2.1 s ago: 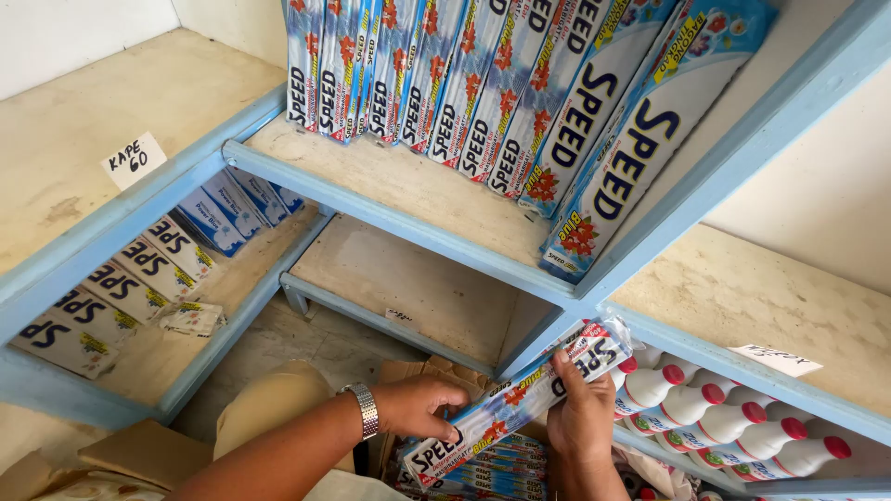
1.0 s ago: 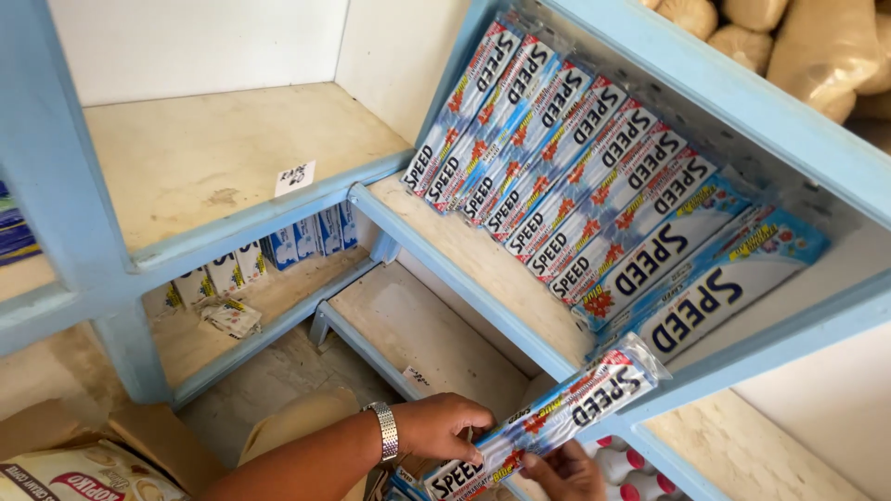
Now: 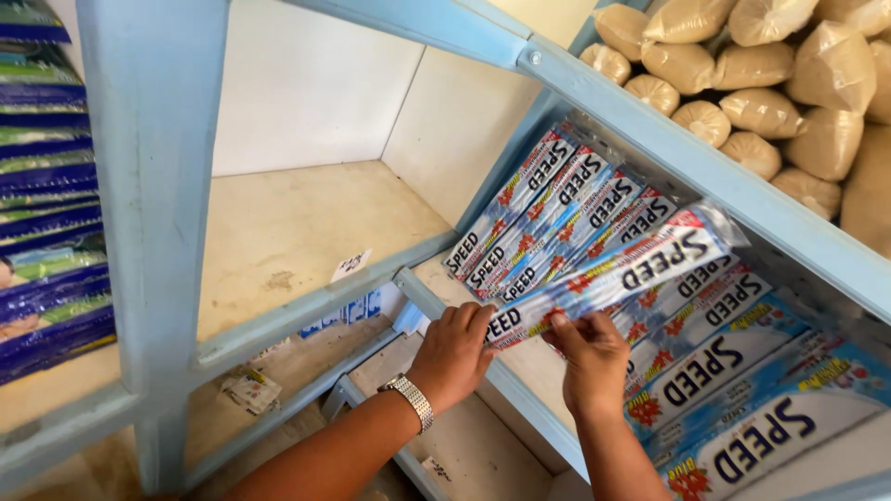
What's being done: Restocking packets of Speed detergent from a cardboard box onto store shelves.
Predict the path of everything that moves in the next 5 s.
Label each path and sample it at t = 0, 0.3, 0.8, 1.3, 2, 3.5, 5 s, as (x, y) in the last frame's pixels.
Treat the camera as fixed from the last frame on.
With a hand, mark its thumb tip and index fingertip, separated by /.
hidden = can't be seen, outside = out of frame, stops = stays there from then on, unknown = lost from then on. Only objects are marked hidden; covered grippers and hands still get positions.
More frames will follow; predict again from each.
Speed detergent bar packet: (592, 285) (546, 229) (524, 184) (521, 177) (519, 176) (480, 155) (480, 155)
left hand: (492, 354)/(491, 309) (467, 306)/(468, 264) (454, 255)/(459, 222) (452, 257)/(461, 228) (452, 258)/(463, 229) (480, 326)/(500, 317) (468, 474)/(470, 471)
right hand: (561, 318)/(566, 322) (526, 263)/(532, 274) (507, 214)/(510, 223) (502, 204)/(507, 208) (484, 225)/(504, 197) unknown

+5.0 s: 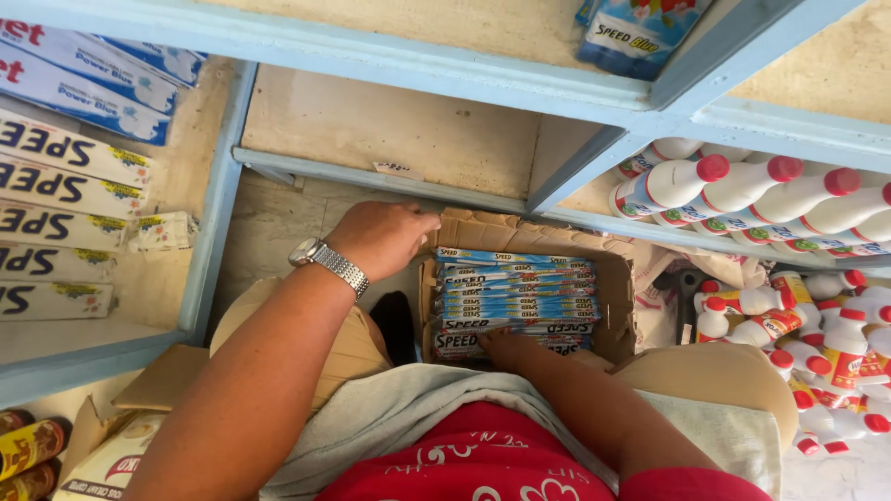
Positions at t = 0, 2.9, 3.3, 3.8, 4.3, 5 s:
Speed detergent bar packet: hidden hidden (521, 280) (479, 268) (542, 266) (527, 251)
left hand: (423, 240)/(429, 232) (414, 263)/(428, 247) (408, 311)/(424, 274) (420, 319)/(432, 286) (413, 343)/(411, 307) (430, 342)/(431, 312)
right hand: (490, 359)/(478, 339) (581, 245)/(595, 217) (630, 277)/(669, 216) (569, 266)/(640, 192) (446, 301)/(520, 237) (496, 305)/(498, 232)

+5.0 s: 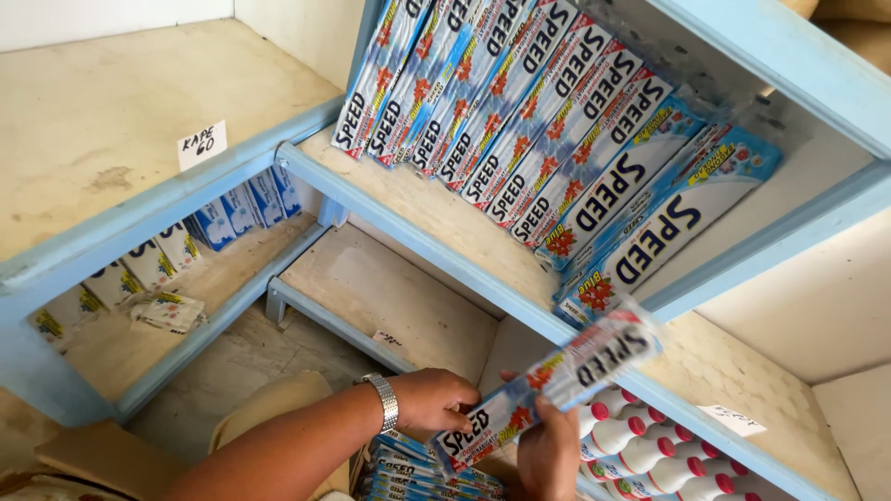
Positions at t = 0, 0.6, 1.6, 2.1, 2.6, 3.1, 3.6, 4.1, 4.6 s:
Speed detergent bar packet: (543, 388) (572, 297) (496, 79) (467, 66) (460, 62) (438, 47) stops
left hand: (469, 434)/(466, 418) (474, 350)/(477, 331) (406, 204)/(395, 147) (393, 197)/(398, 165) (395, 202)/(393, 174) (395, 202)/(394, 179) (401, 217)/(406, 198) (451, 322)/(466, 311) (439, 364)/(445, 360)
right hand: (542, 400)/(542, 367) (552, 333)/(551, 320) (476, 126)/(477, 127) (465, 100)/(465, 111) (462, 92)/(462, 100) (440, 143)/(462, 121) (488, 394)/(494, 396) (442, 497)/(438, 483) outside

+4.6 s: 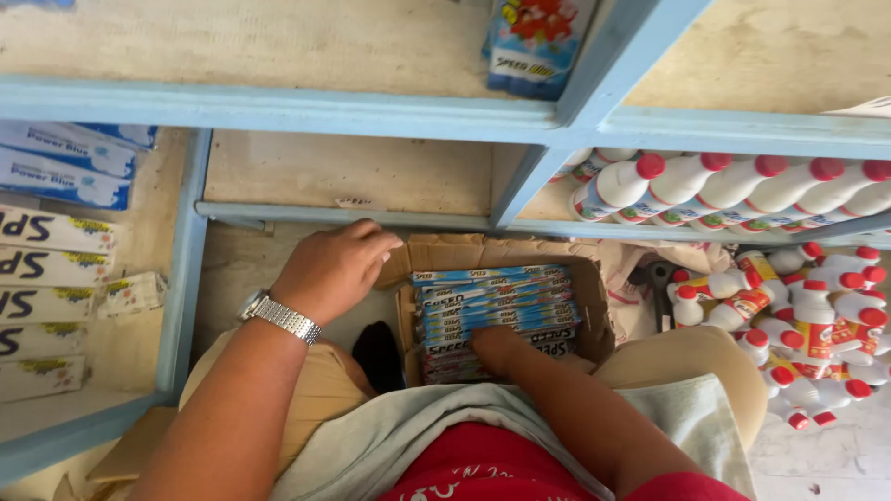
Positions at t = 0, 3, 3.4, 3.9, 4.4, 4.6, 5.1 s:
Speed detergent bar packet: hidden (506, 188) (510, 101) outside outside outside outside
left hand: (385, 257)/(394, 245) (413, 249)/(424, 223) (411, 257)/(413, 230) (339, 204)/(346, 186) (220, 136)/(176, 75) (297, 174)/(287, 134) (356, 211)/(372, 186)
right hand: (484, 357)/(475, 347) (545, 184)/(534, 156) (521, 128)/(522, 76) (380, 77)/(368, 53) outside outside outside

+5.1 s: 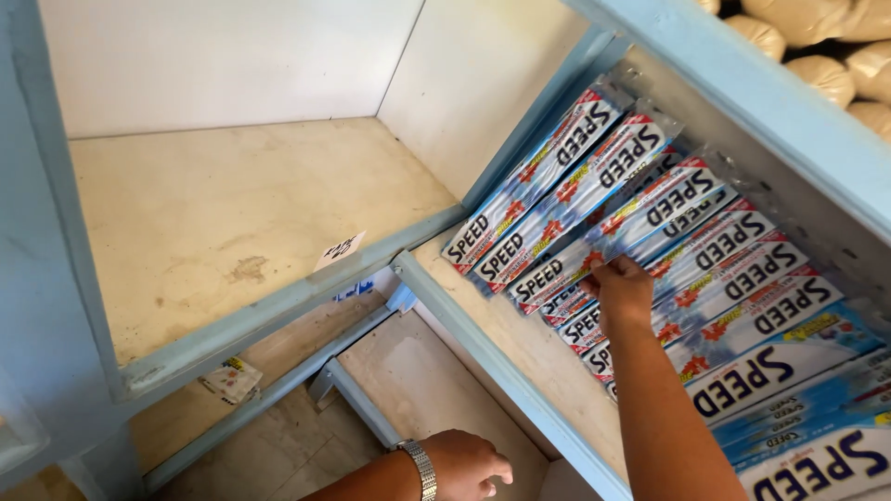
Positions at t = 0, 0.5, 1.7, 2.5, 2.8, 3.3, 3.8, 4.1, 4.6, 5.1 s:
Speed detergent bar packet: hidden hidden hidden hidden hidden hidden hidden outside outside (685, 467)
left hand: (490, 489)/(503, 479) outside/(497, 489) (463, 452)/(473, 444) (440, 444)/(447, 432) (438, 445)/(443, 434) (448, 445)/(453, 440) (467, 443)/(466, 440) (454, 484)/(466, 470) outside/(512, 499) (515, 492)/(521, 467)
right hand: (594, 259)/(592, 264) (582, 251)/(588, 259) outside outside outside outside unknown

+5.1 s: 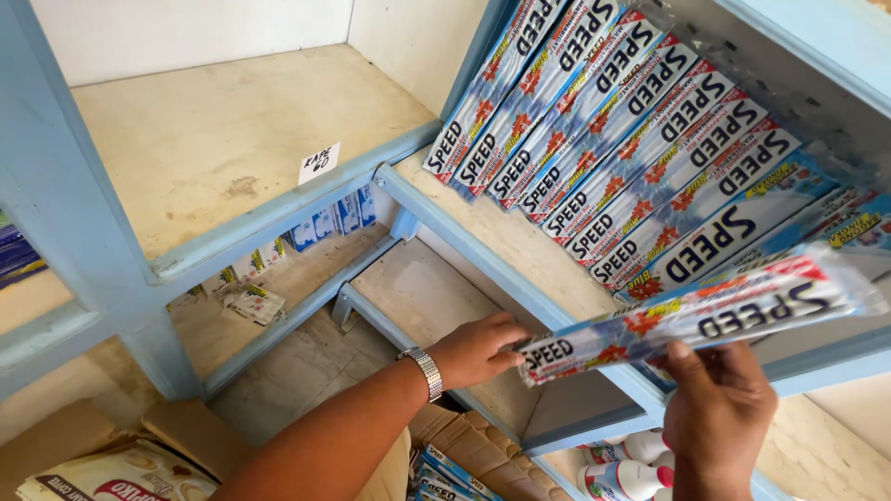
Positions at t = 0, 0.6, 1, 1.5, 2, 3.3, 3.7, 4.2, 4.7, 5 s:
Speed detergent bar packet: (675, 320) (641, 185) (606, 149) (583, 140) (578, 132) (517, 198) hidden hidden hidden hidden
left hand: (520, 365)/(525, 347) (485, 276)/(487, 236) (486, 321)/(498, 310) (487, 348)/(497, 343) (484, 358)/(493, 353) (484, 406)/(492, 402) (484, 422)/(492, 419) (472, 418)/(477, 413) stops
right hand: (676, 348)/(685, 321) (654, 205)/(656, 190) (618, 162)/(620, 164) (600, 140)/(601, 150) (584, 138)/(607, 127) outside outside outside outside outside

